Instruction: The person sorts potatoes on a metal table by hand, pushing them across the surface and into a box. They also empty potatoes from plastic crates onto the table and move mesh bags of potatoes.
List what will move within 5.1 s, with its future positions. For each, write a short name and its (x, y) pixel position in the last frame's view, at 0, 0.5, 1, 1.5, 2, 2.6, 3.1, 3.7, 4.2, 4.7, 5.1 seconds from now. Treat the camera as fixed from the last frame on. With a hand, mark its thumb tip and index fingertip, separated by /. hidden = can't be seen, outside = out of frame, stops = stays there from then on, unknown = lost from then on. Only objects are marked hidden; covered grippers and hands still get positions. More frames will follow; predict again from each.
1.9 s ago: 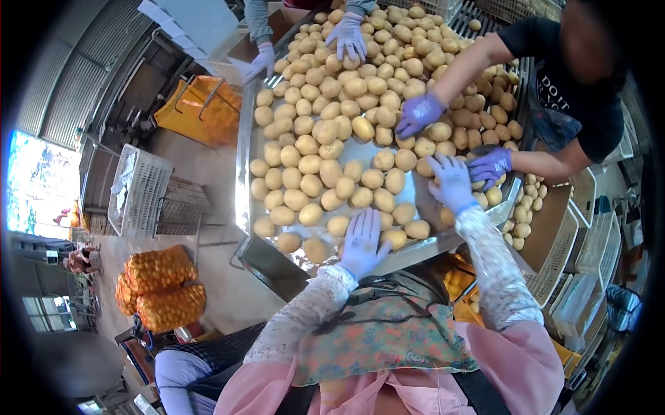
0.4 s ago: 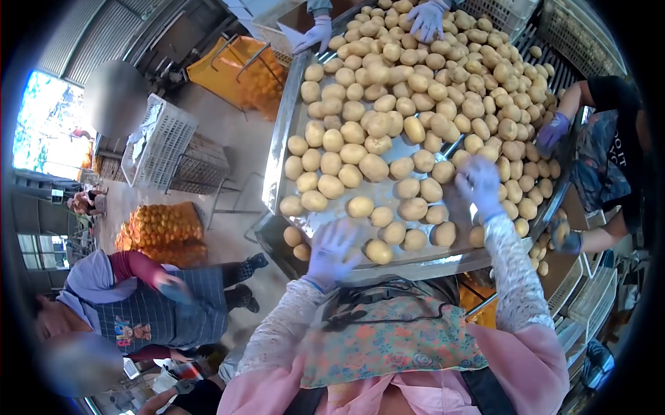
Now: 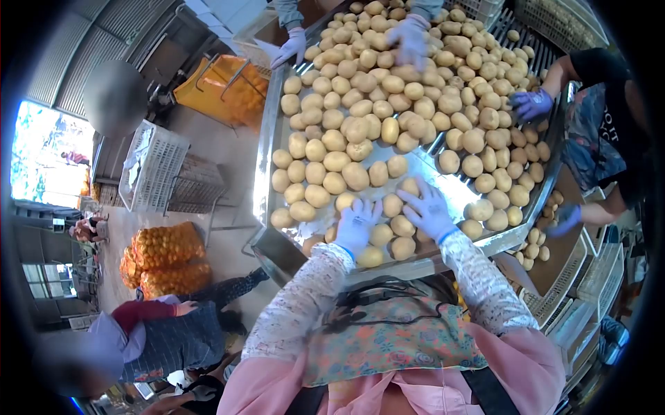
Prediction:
yellow potato: hidden hidden hidden hidden hidden hidden hidden hidden hidden (441, 207) (469, 240)
left hand: (365, 222)/(375, 203) (372, 198)/(365, 174) (431, 258)/(443, 236) (401, 234)/(393, 207) (377, 238)/(370, 214) (342, 213)/(333, 191) (375, 251)/(377, 219) (358, 262)/(361, 237) (357, 229)/(346, 201) (402, 168)/(403, 146) (459, 242)/(468, 210)
right hand: (403, 213)/(400, 190) (395, 235)/(401, 218) (582, 280)/(571, 259) (464, 229)/(474, 201) (387, 237)/(385, 222) (410, 189)/(421, 174) (503, 290)/(498, 285) (540, 260)/(555, 255) (425, 232)/(417, 212) (437, 211)/(441, 191) (472, 244)/(468, 223)

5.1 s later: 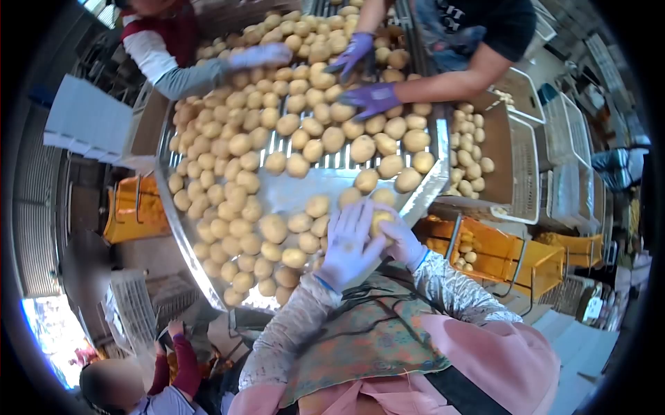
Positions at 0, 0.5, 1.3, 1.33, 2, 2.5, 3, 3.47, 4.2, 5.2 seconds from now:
yellow potato: (381, 221) (509, 228) hidden hidden hidden hidden hidden hidden hidden hidden
round yellow potato: hidden hidden hidden hidden hidden hidden (294, 174) (363, 220) hidden hidden
left hand: (368, 232)/(355, 201) (310, 248)/(280, 237) (303, 246)/(275, 236) (314, 246)/(285, 233) (298, 274)/(275, 258) (336, 263)/(314, 241) (315, 278)/(296, 257) (339, 258)/(319, 234) (318, 282)/(298, 260) (287, 275)/(259, 263)
right hand: (382, 224)/(372, 205) (513, 224)/(512, 212) (453, 227)/(454, 204) (438, 225)/(437, 201) (336, 264)/(323, 259) (291, 162)/(281, 152) (296, 176)/(284, 164) (366, 209)/(347, 206) (368, 240)/(350, 214) (322, 204)/(313, 188)

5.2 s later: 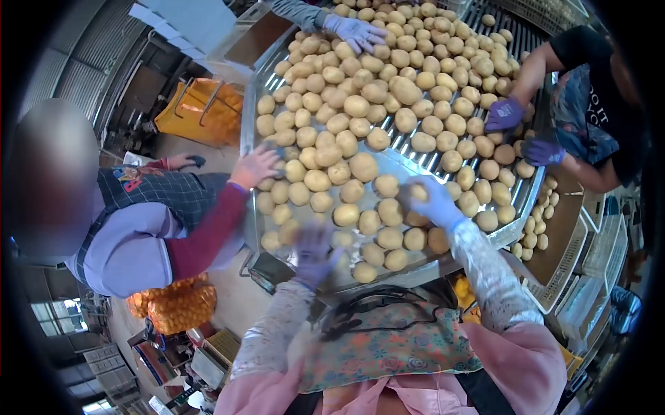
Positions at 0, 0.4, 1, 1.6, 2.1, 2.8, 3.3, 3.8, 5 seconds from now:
left hand: (341, 247)/(320, 223) (375, 223)/(357, 200) (347, 257)/(333, 235) (394, 233)/(386, 204) (327, 252)/(314, 232) (374, 219)/(358, 192) (315, 266)/(303, 244) (345, 221)/(333, 194) (348, 229)/(334, 203)
right hand: (414, 201)/(413, 183) (522, 228)/(538, 212) (369, 272)/(361, 250) (434, 196)/(445, 164) (346, 277)/(336, 259) (403, 165)/(404, 140) (369, 274)/(360, 256) (486, 195)/(495, 175) (438, 214)/(433, 199)

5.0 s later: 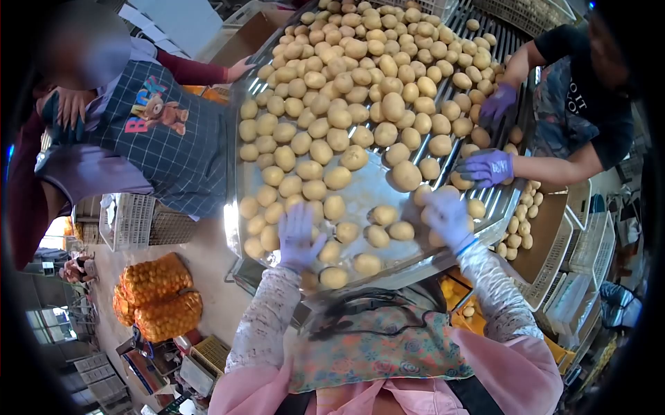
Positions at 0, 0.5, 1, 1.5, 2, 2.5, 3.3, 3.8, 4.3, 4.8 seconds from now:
left hand: (330, 235)/(315, 209) (375, 277)/(380, 252) (414, 228)/(412, 217) (345, 285)/(351, 262) (353, 291)/(348, 263) (335, 239)/(313, 224) (357, 221)/(334, 196) (284, 263)/(267, 243) (313, 245)/(302, 224) (305, 232)/(308, 220)
right hand: (420, 218)/(415, 203) (434, 201)/(434, 178) (458, 249)/(460, 234) (526, 237)/(538, 227) (414, 210)/(426, 184) (371, 255)/(370, 233) (513, 222)/(533, 212) (353, 275)/(341, 249) (413, 188)/(413, 170) (411, 259)/(406, 234)

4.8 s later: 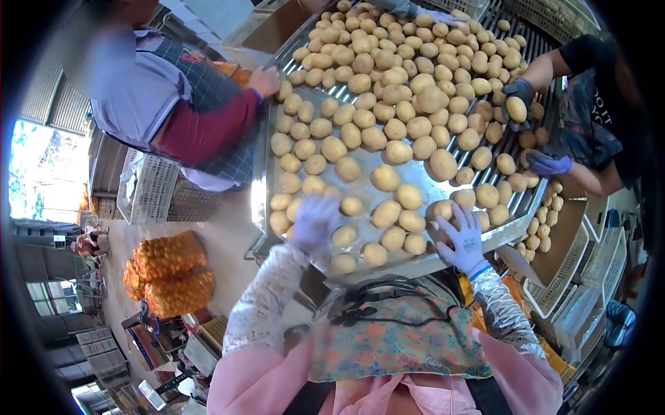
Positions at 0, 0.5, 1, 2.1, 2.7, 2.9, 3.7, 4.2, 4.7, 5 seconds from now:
round tan potato: hidden hidden hidden hidden hidden hidden hidden hidden (456, 235) (480, 225)
left hand: (334, 211)/(339, 198) (366, 196)/(354, 178) (349, 255)/(346, 225) (390, 219)/(378, 191) (360, 216)/(347, 194) (355, 264)/(355, 239) (372, 272)/(372, 247) (376, 202)/(358, 174) (408, 254)/(409, 226) (321, 235)/(307, 211)
right hand: (438, 246)/(435, 219) (427, 253)/(426, 234) (538, 233)/(551, 225) (448, 195)/(453, 179) (524, 220)/(540, 201) (425, 248)/(416, 223) (414, 255)/(409, 242) (388, 268)/(378, 256) (453, 234)/(451, 219) (473, 228)/(473, 213)

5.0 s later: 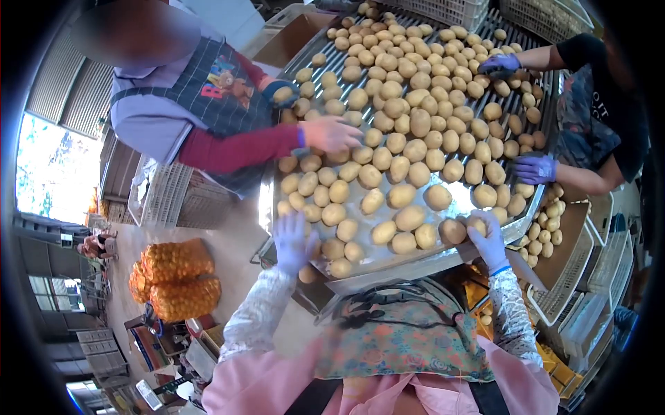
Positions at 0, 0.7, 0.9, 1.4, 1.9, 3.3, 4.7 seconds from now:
left hand: (323, 238)/(311, 215) (326, 216)/(323, 201) (343, 203)/(339, 186) (395, 232)/(395, 210) (386, 248)/(386, 225) (341, 247)/(340, 226) (391, 235)/(383, 208)
right hand: (469, 229)/(470, 215) (357, 272)/(338, 256) (373, 269)/(356, 259) (488, 237)/(489, 229) (443, 243)/(446, 211) (372, 269)/(357, 249) (464, 242)/(472, 210)

